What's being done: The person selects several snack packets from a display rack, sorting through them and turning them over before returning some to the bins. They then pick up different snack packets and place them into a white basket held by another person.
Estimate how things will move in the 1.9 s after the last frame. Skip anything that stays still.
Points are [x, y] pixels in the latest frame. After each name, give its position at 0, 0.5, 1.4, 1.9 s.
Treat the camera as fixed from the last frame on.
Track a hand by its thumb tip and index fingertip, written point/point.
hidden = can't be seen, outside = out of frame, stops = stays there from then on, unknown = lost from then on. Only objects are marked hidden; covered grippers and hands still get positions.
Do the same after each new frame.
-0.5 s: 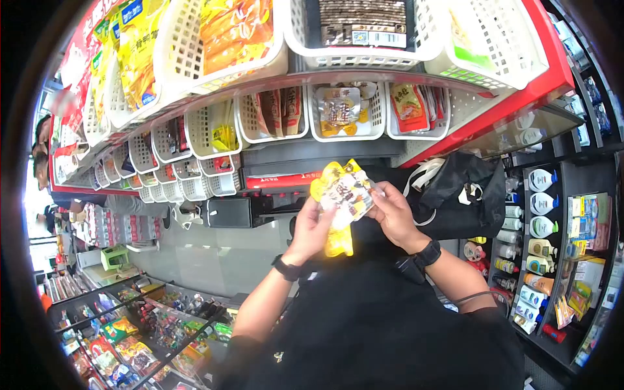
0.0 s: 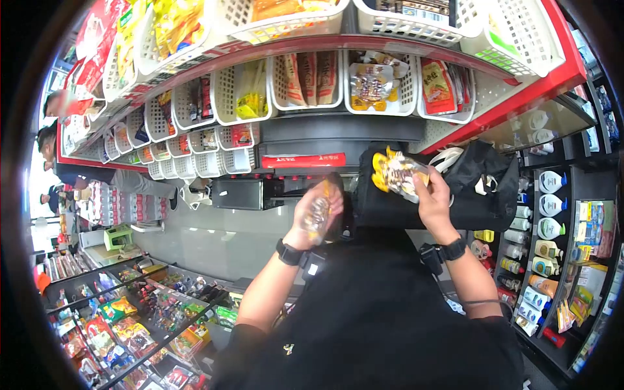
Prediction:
bunch of yellow and silver snack packets: [399, 175] [364, 209] [386, 97] [376, 81]
yellow and silver snack packet: [317, 214] [292, 216] hidden hidden
left hand: [326, 185]/[331, 194] [286, 179]/[306, 200] [362, 135]/[359, 115] [375, 126]/[376, 109]
right hand: [415, 176]/[414, 170] [379, 209]/[379, 204] [407, 82]/[405, 74] [375, 95]/[371, 83]

